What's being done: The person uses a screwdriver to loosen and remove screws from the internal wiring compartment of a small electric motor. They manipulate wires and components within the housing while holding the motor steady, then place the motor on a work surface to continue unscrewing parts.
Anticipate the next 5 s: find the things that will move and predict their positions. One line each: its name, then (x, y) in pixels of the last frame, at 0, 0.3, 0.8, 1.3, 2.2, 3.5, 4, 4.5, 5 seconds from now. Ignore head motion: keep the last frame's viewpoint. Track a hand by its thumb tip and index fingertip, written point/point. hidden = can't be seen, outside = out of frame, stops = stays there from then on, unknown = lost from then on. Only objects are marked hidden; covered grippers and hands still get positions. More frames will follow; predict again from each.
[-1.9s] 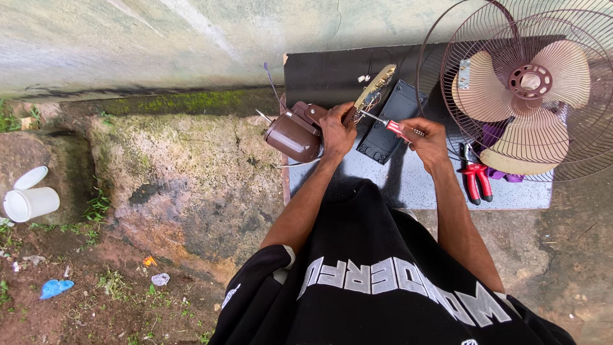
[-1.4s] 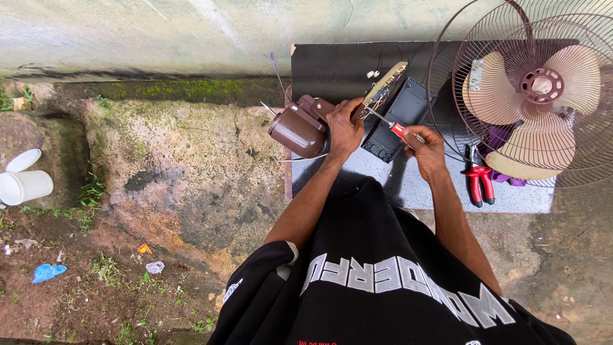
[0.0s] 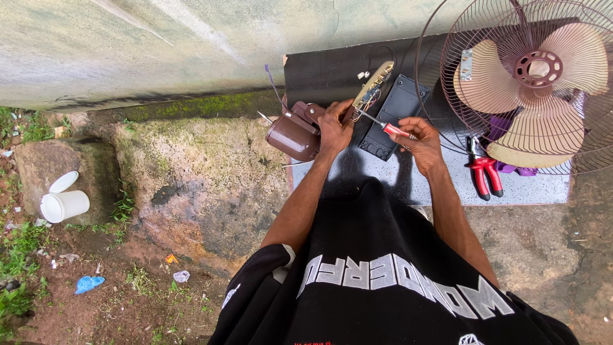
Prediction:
screwdriver with flag-pattern handle: (388, 127) (387, 131) (386, 128) (387, 130) (385, 135) (377, 109) (377, 110) (382, 109) (401, 122)
left hand: (347, 121)/(352, 99) (359, 114)/(353, 102) (355, 103)/(352, 103) (355, 115)/(353, 107) stops
right hand: (394, 133)/(398, 122) (391, 137)/(393, 129) (394, 131)/(394, 130) (399, 130)/(392, 131) (391, 132)/(388, 131) (362, 113)/(361, 112) (363, 115)/(363, 112) (367, 110)/(365, 109) (397, 127)/(398, 125)

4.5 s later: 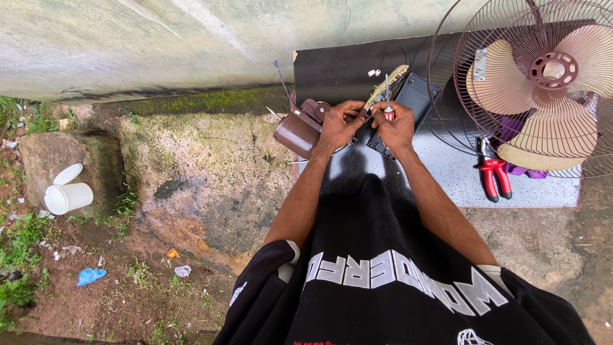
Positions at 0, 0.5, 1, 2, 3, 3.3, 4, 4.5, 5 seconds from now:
brown fan motor with open wiring housing: (339, 115) (338, 117) (338, 108) (295, 104) (310, 101) (308, 102) (312, 100) (316, 101) (319, 103)
screwdriver with flag-pattern handle: (389, 109) (407, 123) (416, 113) (347, 125) (367, 117) (359, 117) (356, 117) (350, 116) (346, 118)
left hand: (363, 120)/(362, 103) (363, 118)/(358, 107) (350, 105)/(349, 105) (286, 112)/(291, 120) (320, 118)/(318, 112) (317, 120)/(316, 113) (318, 120)/(319, 117) (321, 119)/(323, 116) (324, 118)/(326, 119)
right hand: (373, 109)/(371, 109) (403, 127)/(404, 125) (410, 124)/(417, 110) (350, 136)/(345, 115) (369, 119)/(377, 107) (362, 120)/(368, 109) (361, 116)/(366, 110) (349, 114)/(358, 106) (351, 127)/(347, 110)

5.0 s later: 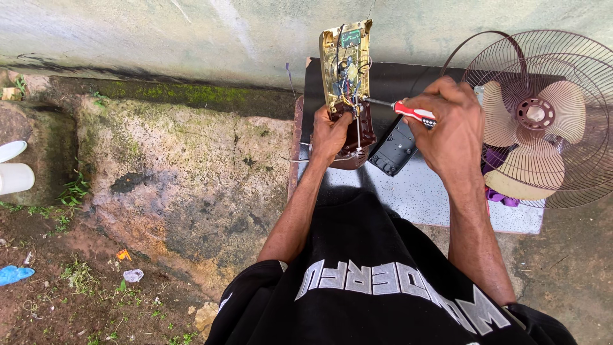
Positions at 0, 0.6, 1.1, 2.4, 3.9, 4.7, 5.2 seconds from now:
right hand: (404, 119)/(407, 101) (409, 112)/(417, 104) (404, 113)/(415, 104) (402, 117)/(430, 96) (409, 119)/(407, 100) (402, 117)/(420, 105) (394, 127)/(420, 86)

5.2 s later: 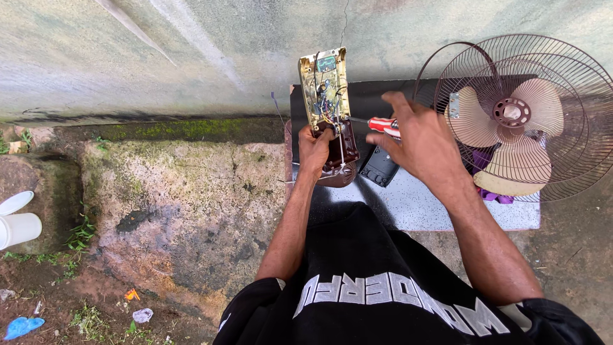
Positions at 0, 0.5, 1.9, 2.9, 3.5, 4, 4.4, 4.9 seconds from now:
brown fan motor with open wiring housing: (329, 119) (332, 118) (338, 121) (339, 125) (346, 131) (331, 116) stops
screwdriver with flag-pattern handle: (378, 124) (382, 123) (391, 133) (374, 123) (374, 120) (400, 135) (394, 151) (393, 135)
left hand: (331, 133)/(331, 133) (334, 134)/(333, 133) (338, 137)/(339, 135) (342, 138)/(344, 137) (348, 140)/(348, 143) (333, 131)/(335, 128) stops
right hand: (370, 139)/(388, 99) (382, 132)/(389, 108) (401, 148)/(397, 122) (362, 125)/(369, 128) (366, 126)/(372, 129) (383, 136)/(385, 135) (388, 156)/(390, 153) (389, 146)/(392, 117)

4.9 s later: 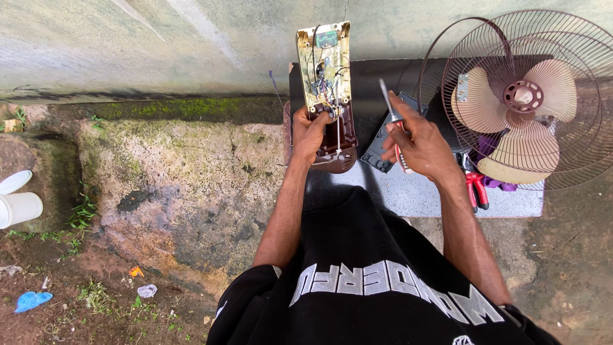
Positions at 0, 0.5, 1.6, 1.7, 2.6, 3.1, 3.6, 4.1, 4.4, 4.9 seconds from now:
screwdriver with flag-pattern handle: (395, 122) (379, 123) (373, 118) (370, 116) (375, 111) (370, 112) (369, 113) (372, 111) (371, 113) (372, 117)
left hand: (329, 117)/(330, 114) (332, 115)/(332, 114) (339, 119)/(340, 122) (338, 119)/(340, 121) (339, 117)/(340, 119) (319, 99)/(321, 126) (321, 100)/(325, 126) (321, 101)/(327, 126) (321, 101)/(329, 125) (320, 99)/(324, 126)
right hand: (390, 134)/(394, 102) (379, 136)/(379, 112) (384, 113)/(385, 111) (382, 112)/(383, 109) (380, 95)/(392, 101) (370, 120)/(386, 106) (369, 118)/(373, 106) (370, 124)/(386, 98) (366, 124)/(382, 91) (366, 121)/(380, 99)

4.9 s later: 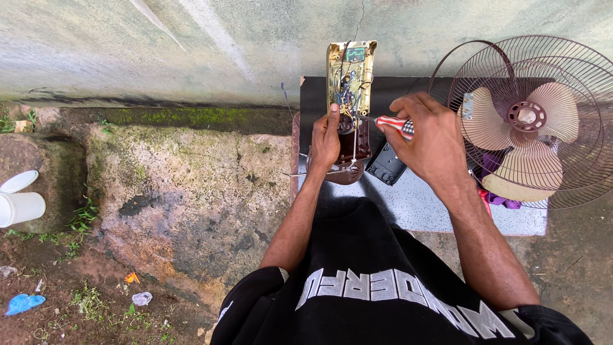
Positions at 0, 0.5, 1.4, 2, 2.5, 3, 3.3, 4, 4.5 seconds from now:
brown fan motor with open wiring housing: (347, 115) (347, 114) (347, 115) (347, 115) (346, 114) (351, 116) (353, 117) (367, 119) (362, 115)
screwdriver with flag-pattern handle: (388, 123) (387, 122) (387, 121) (384, 128) (390, 134) (382, 117) (376, 115) (408, 122) (405, 150)
left hand: (334, 106)/(336, 133) (334, 106)/(334, 134) (332, 106)/(335, 133) (334, 108)/(336, 135) (333, 106)/(343, 131) (335, 107)/(342, 133) (338, 109)/(339, 135) (356, 109)/(358, 130) (349, 107)/(343, 135)
right hand: (382, 127)/(396, 106) (380, 135)/(391, 104) (385, 126)/(398, 104) (385, 130)/(399, 125) (394, 145)/(399, 131) (361, 116)/(361, 113) (356, 117)/(358, 113) (387, 117)/(386, 118) (393, 153)/(392, 149)

